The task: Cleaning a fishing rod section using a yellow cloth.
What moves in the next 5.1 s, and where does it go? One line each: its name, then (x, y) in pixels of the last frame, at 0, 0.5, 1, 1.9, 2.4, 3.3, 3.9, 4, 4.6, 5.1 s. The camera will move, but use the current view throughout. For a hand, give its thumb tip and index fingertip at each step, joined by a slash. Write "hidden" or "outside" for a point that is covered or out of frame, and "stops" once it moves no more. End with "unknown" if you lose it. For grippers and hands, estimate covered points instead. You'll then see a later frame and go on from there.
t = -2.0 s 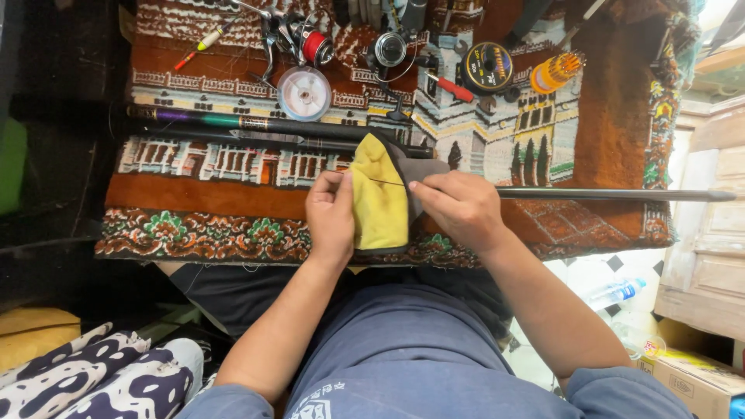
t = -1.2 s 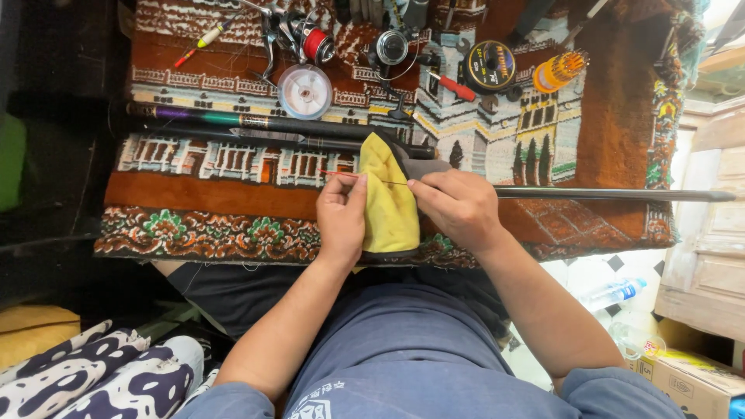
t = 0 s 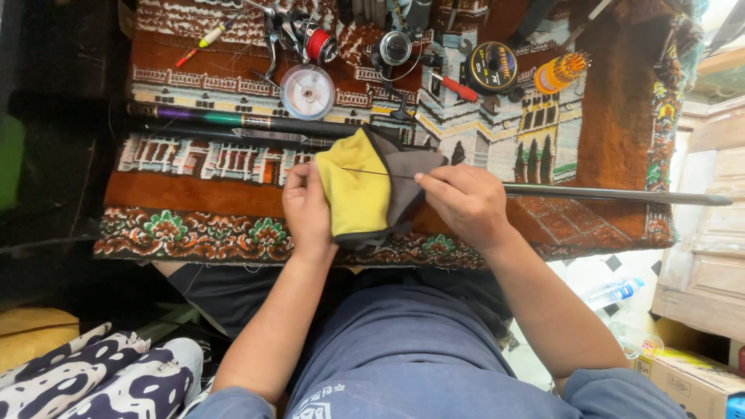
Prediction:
yellow and grey cloth: (363, 189) (372, 193) (384, 198) (386, 206) (393, 207) (391, 208) (372, 195) (378, 197) (387, 202) (390, 201)
left hand: (314, 165)/(318, 171) (326, 169)/(329, 177) (355, 175)/(355, 183) (360, 184)/(362, 188) (375, 185)/(377, 190) (380, 188)/(380, 188) (334, 170)/(335, 178) (347, 174)/(349, 180) (364, 183)/(364, 189) (372, 184)/(372, 186)
right hand: (427, 181)/(419, 178) (424, 185)/(414, 184) (411, 190)/(405, 187) (416, 197)/(406, 191) (408, 200)/(397, 194) (405, 197)/(395, 192) (420, 184)/(408, 178) (413, 186)/(401, 181) (404, 192)/(393, 188) (409, 193)/(396, 189)

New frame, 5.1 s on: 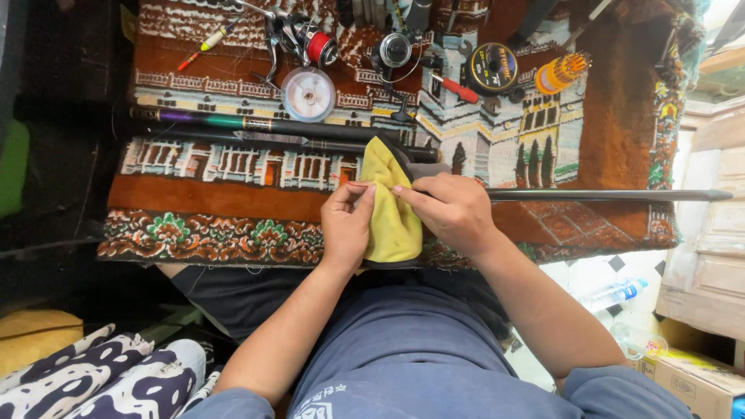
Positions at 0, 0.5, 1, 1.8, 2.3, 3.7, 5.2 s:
yellow and grey cloth: (391, 203) (394, 207) (383, 205) (383, 205) (377, 199) (390, 206) (388, 205)
black telescopic fishing rod section with thin tip: (520, 194) (511, 194) (503, 194) (509, 198) (509, 196) (511, 200) (526, 203)
left hand: (373, 185)/(373, 187) (388, 196)/(386, 192) (357, 191)/(361, 193) (362, 193)/(365, 199) (353, 190)/(354, 193) (379, 193)/(376, 190) (372, 195)/(371, 188)
right hand: (410, 194)/(397, 190) (399, 191)/(393, 189) (388, 193)/(383, 192) (395, 197)/(386, 193) (397, 198)/(384, 194) (404, 195)/(397, 196) (413, 198)/(405, 197)

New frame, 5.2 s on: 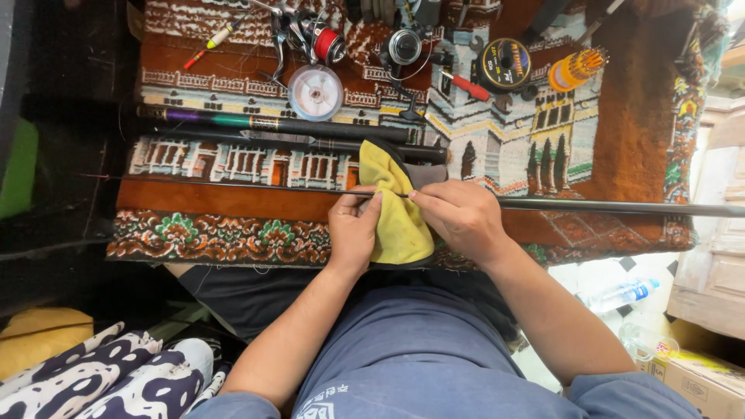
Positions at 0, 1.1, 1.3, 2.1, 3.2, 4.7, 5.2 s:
yellow and grey cloth: (395, 205) (373, 200) (394, 210) (386, 209) (390, 209) (383, 209) (377, 203)
left hand: (379, 195)/(377, 188) (336, 179)/(339, 184) (379, 191)/(378, 192) (359, 186)/(362, 190) (362, 191)/(363, 196) (353, 189)/(356, 191) (339, 183)/(343, 190)

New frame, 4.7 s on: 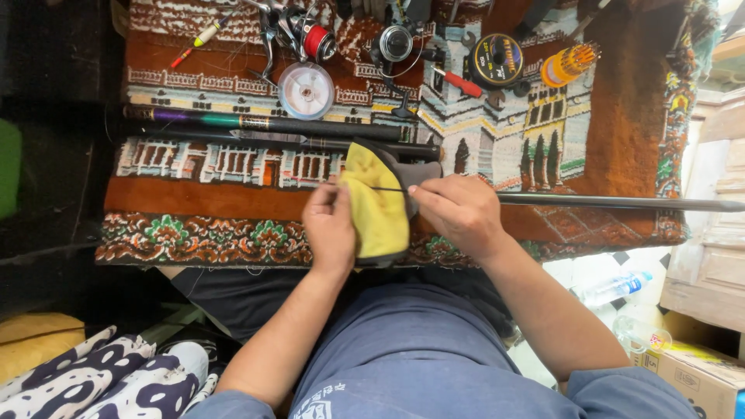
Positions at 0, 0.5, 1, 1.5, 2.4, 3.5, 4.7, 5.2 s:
left hand: (346, 185)/(349, 187) (332, 179)/(336, 186) (332, 180)/(336, 184) (331, 182)/(333, 187) (357, 192)/(361, 192) (356, 192)/(358, 190) (345, 183)/(348, 184) (349, 180)/(355, 185)

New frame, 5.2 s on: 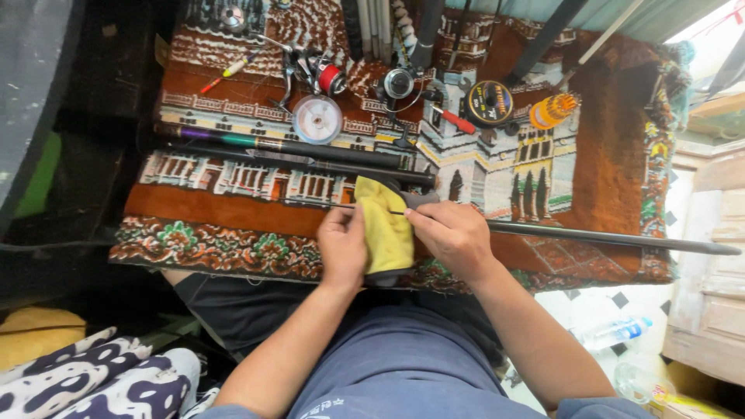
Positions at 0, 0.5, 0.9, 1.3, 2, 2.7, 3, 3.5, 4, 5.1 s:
yellow and grey cloth: (385, 228) (402, 236) (404, 241) (401, 243) (397, 237) (367, 217) (376, 223) (370, 221) (384, 228) (393, 231)
left hand: (359, 206)/(364, 212) (390, 213)/(392, 217) (388, 216)/(389, 215) (393, 222)/(390, 218) (391, 215)/(388, 213) (331, 196)/(337, 203) (342, 203)/(345, 210) (334, 200)/(338, 206) (358, 209)/(361, 208) (373, 210)/(375, 210)

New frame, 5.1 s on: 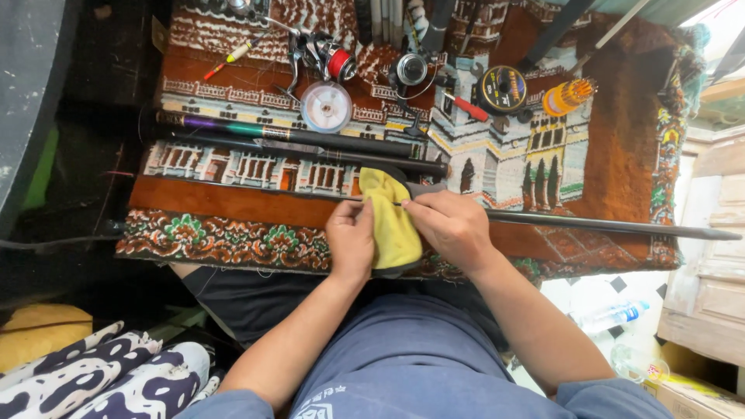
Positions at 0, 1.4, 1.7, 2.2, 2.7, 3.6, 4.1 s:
left hand: (370, 200)/(372, 200) (366, 205)/(362, 204) (385, 208)/(381, 207) (364, 200)/(362, 198) (355, 196)/(355, 197) (390, 209)/(387, 205) (392, 214)/(390, 205)

